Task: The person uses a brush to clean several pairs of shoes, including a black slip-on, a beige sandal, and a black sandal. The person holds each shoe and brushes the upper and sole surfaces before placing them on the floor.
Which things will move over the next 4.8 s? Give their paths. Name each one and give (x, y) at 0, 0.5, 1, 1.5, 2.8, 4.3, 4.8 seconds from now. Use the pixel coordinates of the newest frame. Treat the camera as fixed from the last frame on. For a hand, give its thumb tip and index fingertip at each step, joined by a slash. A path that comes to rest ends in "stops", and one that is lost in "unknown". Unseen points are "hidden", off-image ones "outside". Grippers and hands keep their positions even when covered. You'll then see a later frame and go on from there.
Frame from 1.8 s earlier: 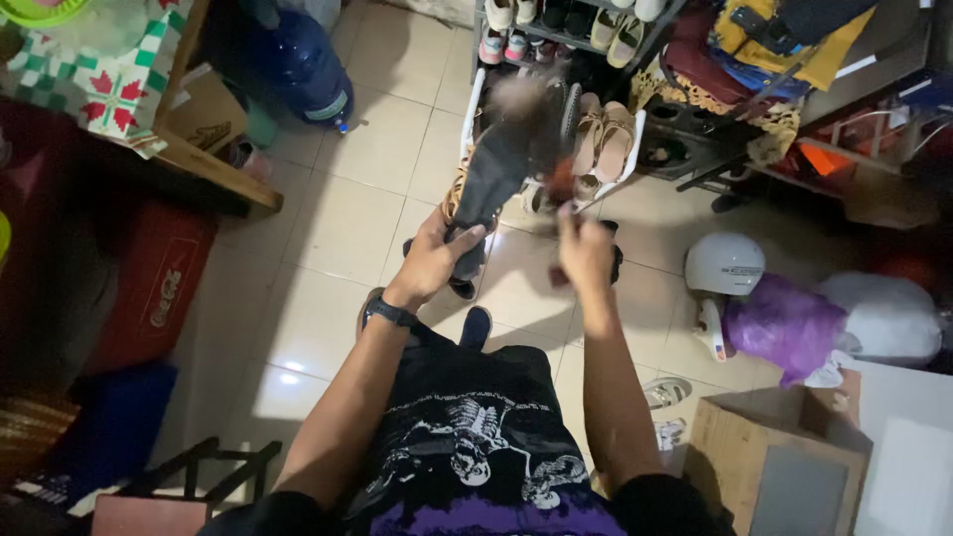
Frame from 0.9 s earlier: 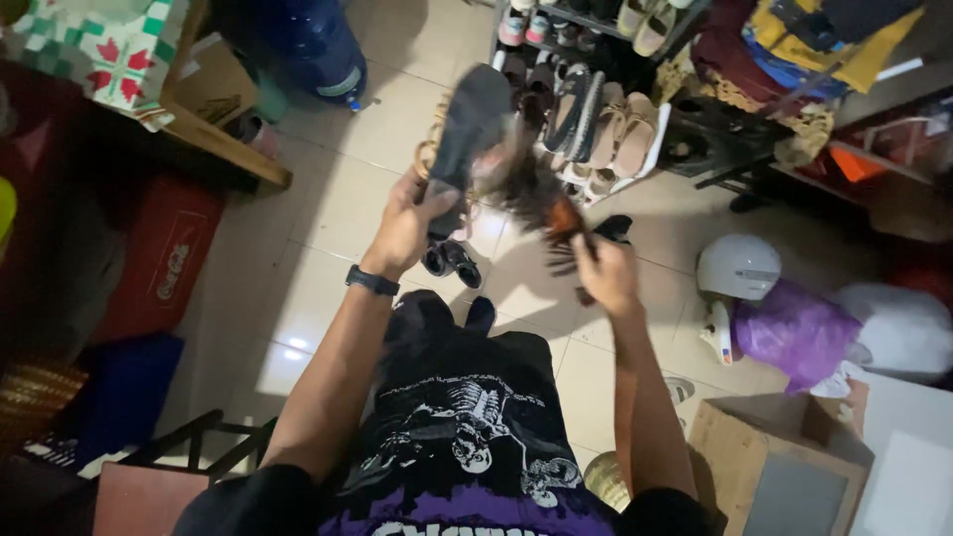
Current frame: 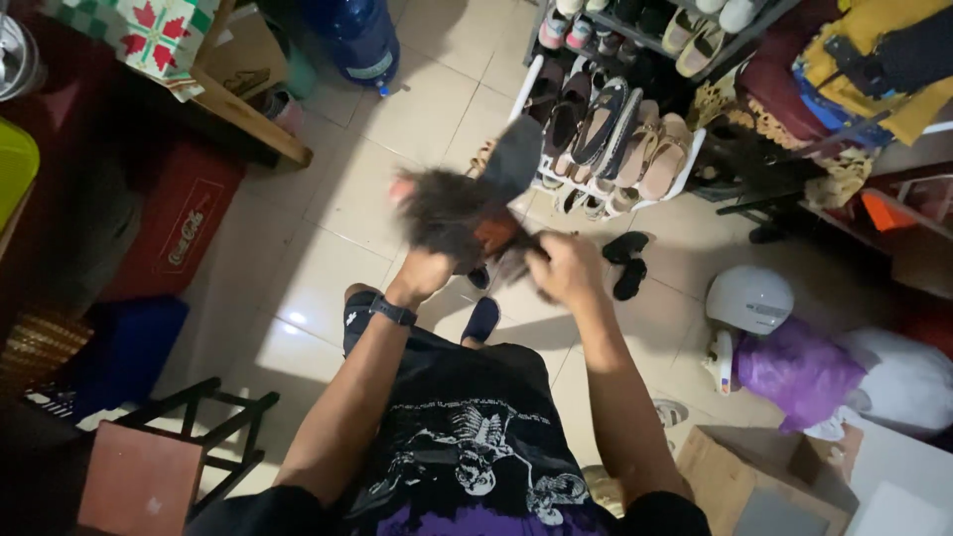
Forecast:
beige strappy sandal with black sole: (506, 167) (485, 195) (504, 205) (492, 191) (500, 155) (517, 166) (426, 127)
feather duster: (476, 223) (545, 144) (559, 155) (583, 157) (531, 187) (497, 167) (551, 130)
left hand: (474, 247)/(486, 222) (474, 247)/(478, 216) (485, 261)/(493, 234) (473, 248)/(479, 212) (471, 199)/(481, 188) (449, 192)/(489, 183) (428, 168)/(444, 161)
right hand: (522, 243)/(540, 243) (553, 185)/(566, 206) (575, 200)/(569, 217) (574, 220)/(564, 232) (564, 232)/(573, 241) (540, 211)/(542, 216) (548, 195)/(540, 211)

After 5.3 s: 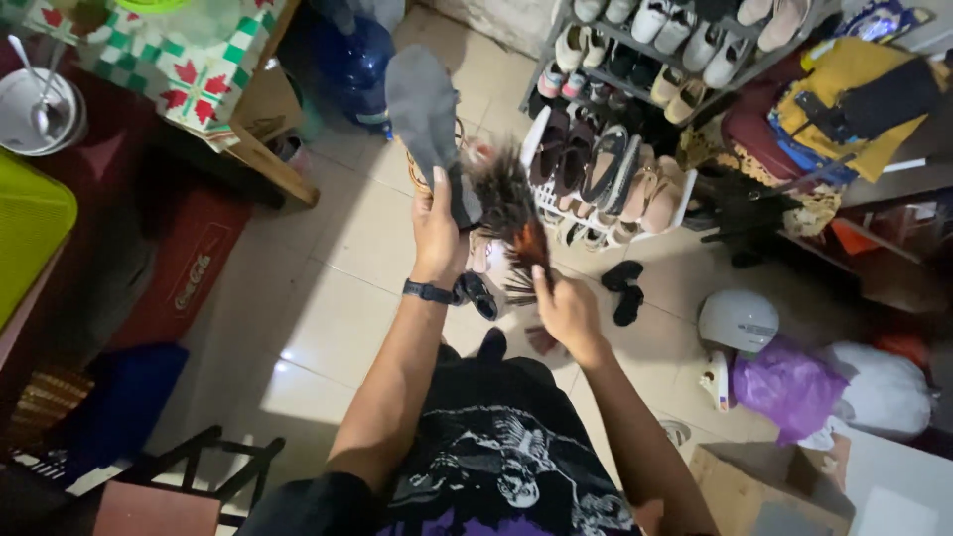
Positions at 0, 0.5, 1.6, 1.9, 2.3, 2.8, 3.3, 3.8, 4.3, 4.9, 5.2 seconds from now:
beige strappy sandal with black sole: (432, 137) (514, 197) (475, 224) (456, 213) (422, 207) (400, 233) (405, 237) (392, 295) (429, 294) (435, 272) (429, 225)
feather duster: (515, 223) (584, 126) (538, 184) (538, 163) (500, 172) (417, 189) (416, 190) (432, 227) (433, 225) (457, 209) (502, 188)
left hand: (440, 165)/(455, 156) (500, 236)/(502, 238) (450, 248)/(467, 249) (449, 264)/(452, 249) (405, 240)/(390, 220) (402, 237)/(395, 213) (398, 228)/(391, 200) (413, 259)/(421, 242) (464, 272)/(467, 257) (465, 239)/(462, 229) (406, 202)/(394, 196)
right hand: (534, 270)/(542, 283) (585, 182)/(587, 201) (545, 239)/(551, 255) (542, 213)/(554, 240) (511, 226)/(523, 246) (440, 251)/(453, 262) (445, 253)/(458, 260) (486, 253)/(501, 256) (495, 255)/(514, 256) (516, 249)/(525, 259) (524, 245)/(531, 256)

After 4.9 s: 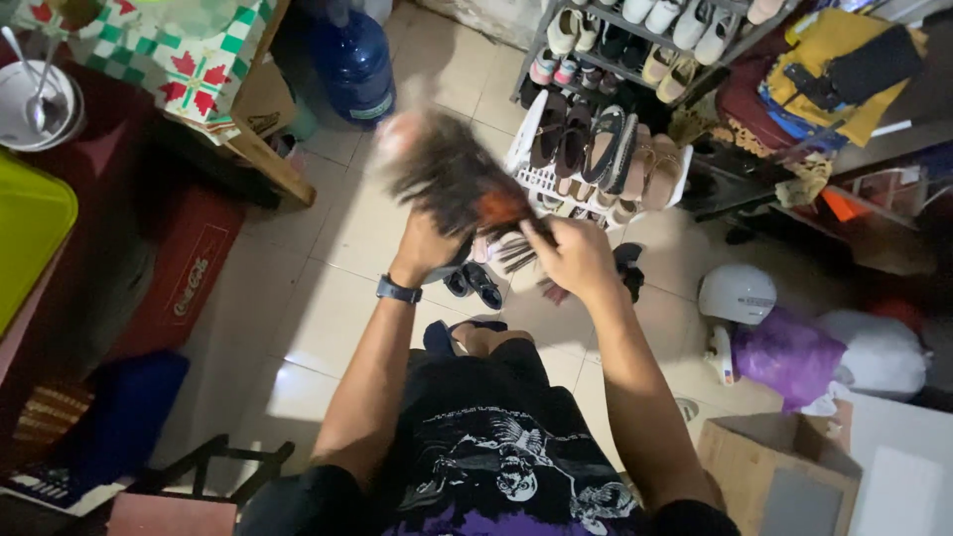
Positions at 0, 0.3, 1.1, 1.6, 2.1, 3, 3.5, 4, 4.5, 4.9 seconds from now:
beige strappy sandal with black sole: (454, 250) (446, 203) (436, 164) (465, 166) (475, 170) (456, 196) (453, 194) (469, 181) (444, 170) (412, 185)
feather duster: (474, 186) (517, 164) (512, 130) (570, 127) (573, 116) (505, 119) (453, 161) (408, 210) (451, 209) (546, 125)
left hand: (483, 215)/(480, 205) (423, 180)/(409, 176) (423, 222)/(407, 193) (441, 226)/(431, 197) (452, 239)/(441, 208) (427, 261)/(428, 208) (439, 247)/(435, 209) (451, 249)/(446, 214) (426, 238)/(428, 214) (403, 247)/(400, 212)
right hand: (535, 222)/(542, 233) (542, 218)/(547, 231) (523, 182)/(532, 207) (569, 189)/(561, 201) (579, 179)/(578, 194) (531, 178)/(546, 191) (510, 215)/(522, 219) (478, 239)/(490, 234) (502, 246)/(507, 235) (553, 183)/(557, 190)

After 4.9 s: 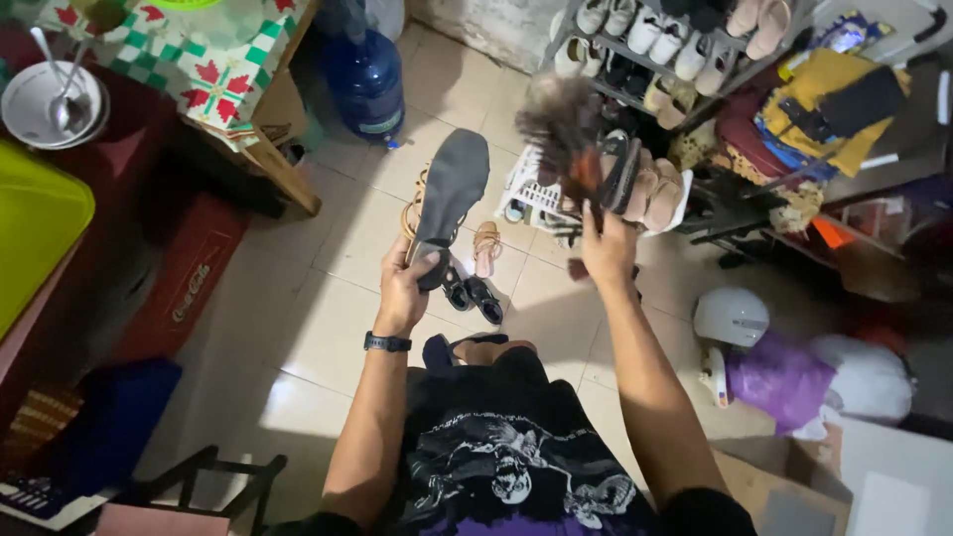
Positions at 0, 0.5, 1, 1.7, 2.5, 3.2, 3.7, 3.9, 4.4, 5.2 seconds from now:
beige strappy sandal with black sole: (445, 201) (472, 219) (472, 201) (505, 213) (483, 205) (484, 227) (480, 197) (467, 192) (495, 203) (394, 190)
feather duster: (572, 149) (509, 148) (452, 196) (457, 227) (510, 144) (493, 143) (427, 201) (403, 205) (424, 222) (477, 204)
left hand: (435, 260)/(432, 227) (456, 269)/(457, 235) (452, 254)/(454, 230) (467, 268)/(476, 252) (476, 246)/(472, 220) (488, 259)/(481, 228) (467, 259)/(457, 228) (459, 260)/(447, 229) (482, 270)/(480, 243) (401, 242)/(383, 202)
right hand: (578, 204)/(579, 210) (537, 205)/(546, 214) (503, 236)/(525, 240) (512, 263)/(517, 258) (529, 196)/(534, 212) (508, 203)/(513, 219) (476, 239)/(483, 238) (461, 237)/(470, 235) (484, 248)/(498, 250) (503, 242)/(509, 254)

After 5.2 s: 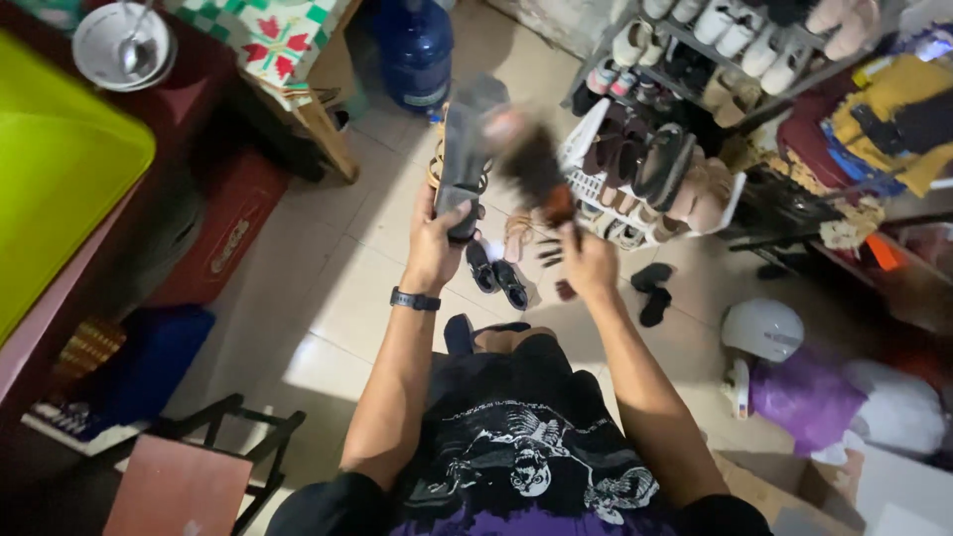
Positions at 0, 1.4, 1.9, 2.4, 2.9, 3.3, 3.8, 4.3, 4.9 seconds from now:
beige strappy sandal with black sole: (465, 156) (585, 219) (591, 210) (614, 208) (612, 183) (576, 176) (618, 194) (608, 198) (620, 188)
feather duster: (542, 182) (629, 185) (614, 177) (619, 164) (597, 203) (652, 176) (699, 140) (676, 144) (596, 205)
left hand: (465, 211)/(451, 168) (575, 258)/(568, 229) (596, 253)/(582, 225) (618, 257)/(608, 228) (604, 244)/(596, 206) (582, 226)/(567, 203) (610, 240)/(602, 225) (603, 239)/(594, 224) (622, 240)/(607, 217)
right hand: (564, 224)/(567, 238) (642, 235)/(634, 239) (646, 228)/(640, 239) (645, 222)/(638, 234) (635, 247)/(633, 245) (665, 229)/(661, 241) (700, 190)/(687, 206) (688, 192)/(685, 208) (646, 239)/(643, 236)

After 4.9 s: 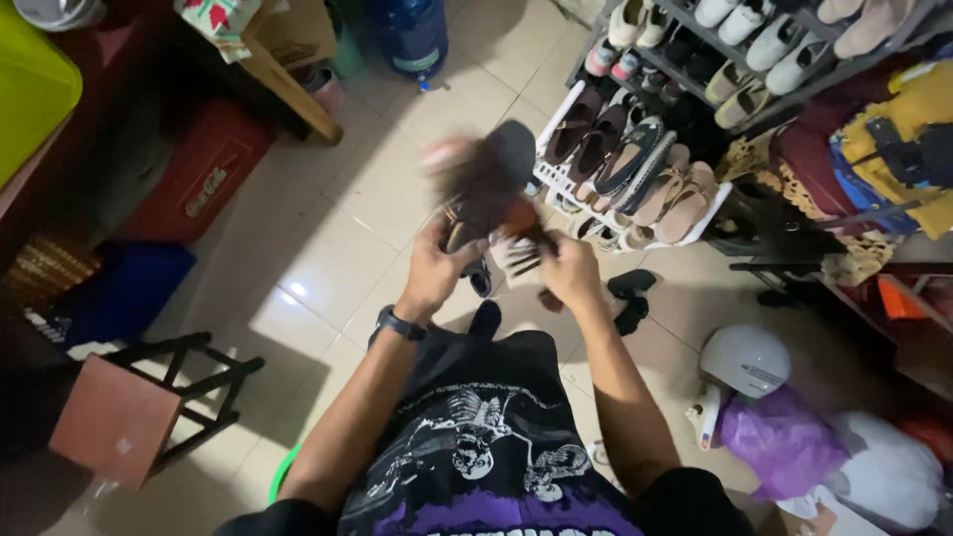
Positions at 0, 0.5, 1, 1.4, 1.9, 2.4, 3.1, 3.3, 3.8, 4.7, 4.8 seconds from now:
beige strappy sandal with black sole: (488, 186) (536, 197) (510, 185) (501, 170) (507, 220) (431, 196) (366, 133) (422, 127) (454, 128) (444, 131) (403, 115)
feather duster: (499, 201) (598, 163) (594, 154) (580, 139) (575, 134) (551, 152) (483, 233) (487, 218) (489, 185) (475, 183) (482, 190)
left hand: (484, 242)/(475, 215) (517, 251)/(517, 216) (492, 241)/(495, 200) (475, 233)/(488, 195) (457, 253)/(492, 238) (397, 194)/(391, 153) (297, 109)/(366, 89) (360, 113)/(440, 109) (401, 114)/(454, 112) (391, 116)/(444, 105) (337, 102)/(411, 88)
right hand: (545, 243)/(550, 239) (599, 213)/(605, 233) (590, 214)/(589, 228) (582, 203)/(582, 215) (577, 196)/(574, 194) (517, 222)/(513, 214) (540, 276)/(545, 267) (516, 267)/(521, 264) (513, 243)/(519, 241) (511, 238)/(521, 242) (524, 244)/(534, 250)

